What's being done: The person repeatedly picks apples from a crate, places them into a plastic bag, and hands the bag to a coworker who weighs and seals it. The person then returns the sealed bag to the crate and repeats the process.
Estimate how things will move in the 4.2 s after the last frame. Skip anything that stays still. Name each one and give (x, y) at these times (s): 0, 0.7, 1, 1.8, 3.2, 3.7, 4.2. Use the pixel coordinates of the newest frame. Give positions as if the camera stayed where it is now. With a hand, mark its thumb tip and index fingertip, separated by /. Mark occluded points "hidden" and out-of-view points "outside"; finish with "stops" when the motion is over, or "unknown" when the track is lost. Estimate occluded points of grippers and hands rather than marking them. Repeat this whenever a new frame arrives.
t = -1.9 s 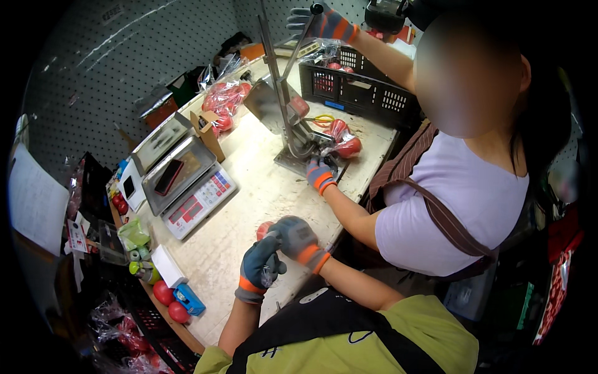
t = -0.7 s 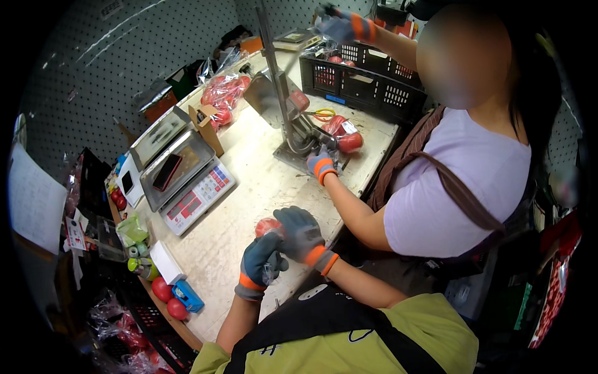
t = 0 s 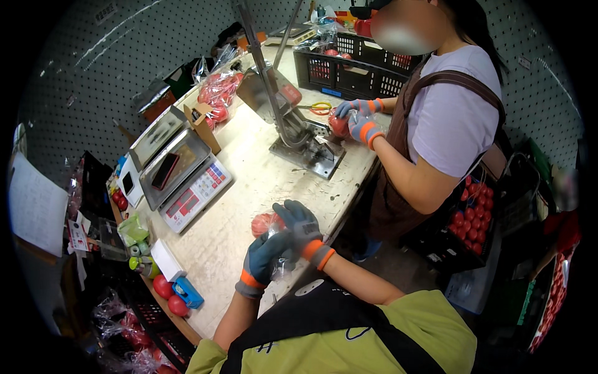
clear plastic bag of red fruit: (269, 227) (285, 227) (286, 224) (286, 228) (277, 230) stops
left hand: (276, 237)/(285, 232) (274, 241)/(285, 241) (275, 243)/(284, 241) (282, 239)/(284, 240) (285, 258)/(293, 256) stops
right hand: (278, 237)/(277, 205) (319, 169)/(336, 159) (312, 170)/(332, 161) (326, 234)/(324, 236) (278, 250)/(270, 239) stops

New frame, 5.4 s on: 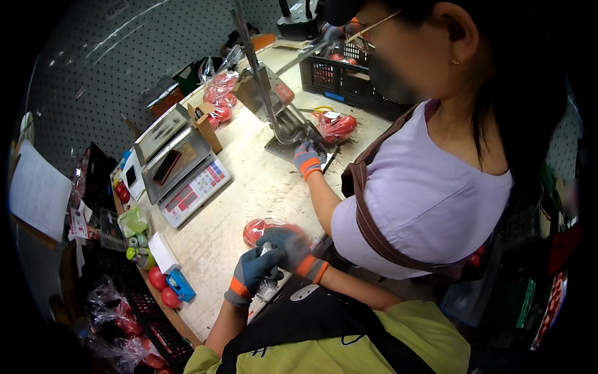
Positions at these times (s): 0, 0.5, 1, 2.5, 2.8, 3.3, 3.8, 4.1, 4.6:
clear plastic bag of red fruit: (267, 233) (260, 234) (251, 235) (284, 232) (311, 224) (317, 236) (289, 210) (290, 195) (305, 194)
clear plastic bag of red fruit: (337, 127) (337, 127) (337, 127) (337, 127) (337, 127) (278, 179) (238, 237) (225, 271) (166, 360)
left hand: (273, 254)/(281, 255) (272, 256)/(280, 255) (271, 254)/(278, 257) (261, 229)/(257, 215) (292, 207)/(277, 183) (279, 182)/(263, 164) (221, 224)/(220, 227) (206, 255)/(204, 253) (148, 354)/(147, 339)
right hand: (267, 247)/(263, 244) (266, 252)/(262, 244) (266, 252)/(262, 245) (289, 220)/(287, 216) (318, 233)/(314, 220) (325, 250)/(322, 239) (304, 205)/(305, 195) (303, 181)/(304, 173) (303, 175)/(309, 171)

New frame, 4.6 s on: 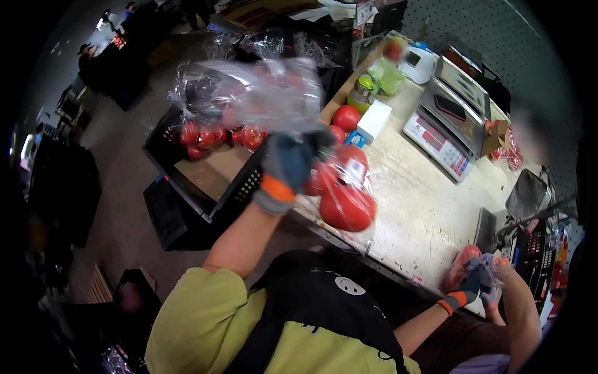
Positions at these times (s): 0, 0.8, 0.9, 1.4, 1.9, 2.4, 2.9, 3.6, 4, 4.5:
clear plastic bag of red fruit: (463, 268) (493, 297) stops
clear plastic bag of red fruit: (340, 189) (131, 265) (118, 259) (98, 163) (164, 134) (184, 148) (175, 140) stops
left hand: (294, 135)/(320, 133) (86, 189)/(98, 186) (73, 202)/(80, 198) (92, 153)/(103, 149) (172, 129)/(177, 120) (184, 150)/(184, 146) (153, 136)/(152, 131) (193, 168)/(201, 156) (199, 160)/(201, 149) (184, 142)/(181, 124)
right hand: (475, 261)/(474, 264) (358, 245)/(359, 234) (333, 238)/(333, 227) (193, 201)/(200, 174) (203, 207)/(212, 193) (199, 212)/(211, 199) (195, 215)/(207, 198) (201, 201)/(210, 182) (238, 200)/(241, 188) (358, 259)/(371, 260)

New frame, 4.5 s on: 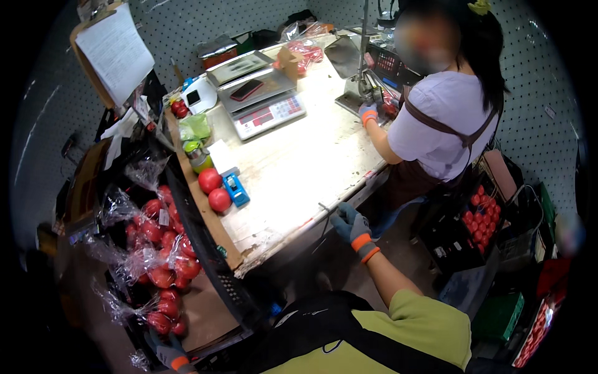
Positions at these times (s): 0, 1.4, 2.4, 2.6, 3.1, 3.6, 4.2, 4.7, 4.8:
clear plastic bag of red fruit: (389, 104) (389, 104) (360, 141) (322, 153) (280, 170) (103, 322) (135, 369) (160, 349) (163, 348)
left hand: (167, 334)/(149, 327) (167, 334)/(159, 333) (164, 339)/(161, 338) (165, 336)/(162, 337) (172, 328)/(171, 328) outside (155, 346)/(153, 343) (179, 338)/(180, 338) (181, 340)/(181, 341)
right hand: (332, 220)/(338, 210) (373, 177)/(390, 168) (351, 150)/(375, 132) (319, 141)/(335, 128) (285, 121)/(282, 118) (73, 287)/(61, 284) (153, 342)/(153, 335) (131, 352)/(123, 347) (143, 354)/(133, 352)

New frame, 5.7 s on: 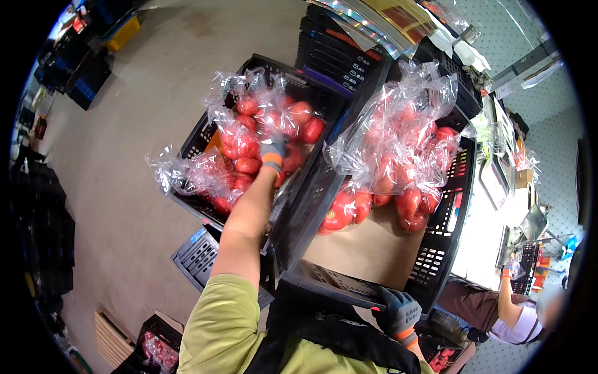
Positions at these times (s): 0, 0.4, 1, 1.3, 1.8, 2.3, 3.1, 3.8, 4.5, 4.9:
clear plastic bag of red fruit: (241, 190) (241, 190) (249, 199) stops
left hand: (286, 140)/(283, 139) (254, 132)/(253, 129) (271, 210)/(274, 202) (271, 206)/(273, 198) (302, 274)/(307, 260) (380, 268)/(368, 266) (332, 236)/(318, 234) (297, 226)/(291, 221) (311, 229)/(301, 227) (316, 232)/(306, 234)
right hand: (374, 309)/(382, 291) (374, 311)/(382, 292) (375, 305)/(382, 289) (378, 304)/(384, 289) (376, 301)/(380, 287) (380, 307)/(403, 274) (452, 305)/(451, 299) (447, 305)/(446, 300) (484, 282)/(478, 288) (502, 282)/(500, 297)

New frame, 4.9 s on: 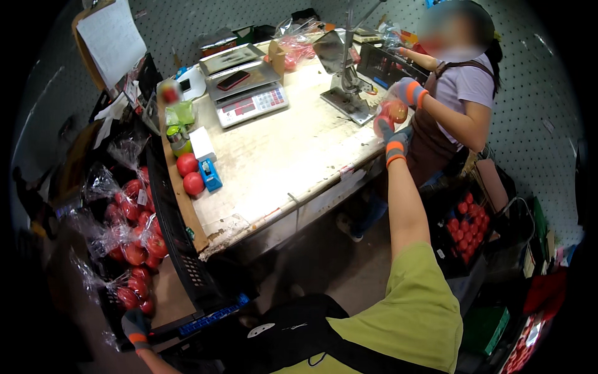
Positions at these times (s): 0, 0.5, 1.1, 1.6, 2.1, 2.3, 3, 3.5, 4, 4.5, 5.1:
clear plastic bag of red fruit: (391, 116) (322, 143) (251, 146) outside (125, 304) (137, 297) (145, 288) (156, 301) (172, 315) stops
black plastic crate of bagged fruit: (126, 301) (126, 301) (126, 301) (126, 301) (126, 301) (126, 301) (126, 301) (126, 301) (140, 291) (106, 307) outside
left hand: (142, 312)/(141, 317) (142, 304)/(141, 305) outside/(198, 371) outside outside outside (135, 320)/(138, 312) (116, 327)/(121, 321) (123, 234)/(125, 226) (83, 239)/(82, 239) (109, 344)/(113, 339)
right hand: (379, 122)/(409, 127) (335, 117)/(346, 103) (309, 69)/(307, 52) (105, 352)/(99, 348) (118, 291)/(120, 285) (133, 289)/(135, 285) (143, 299)/(147, 296) (144, 320)/(151, 317) (158, 345)/(161, 347) (128, 360)/(128, 358) unknown

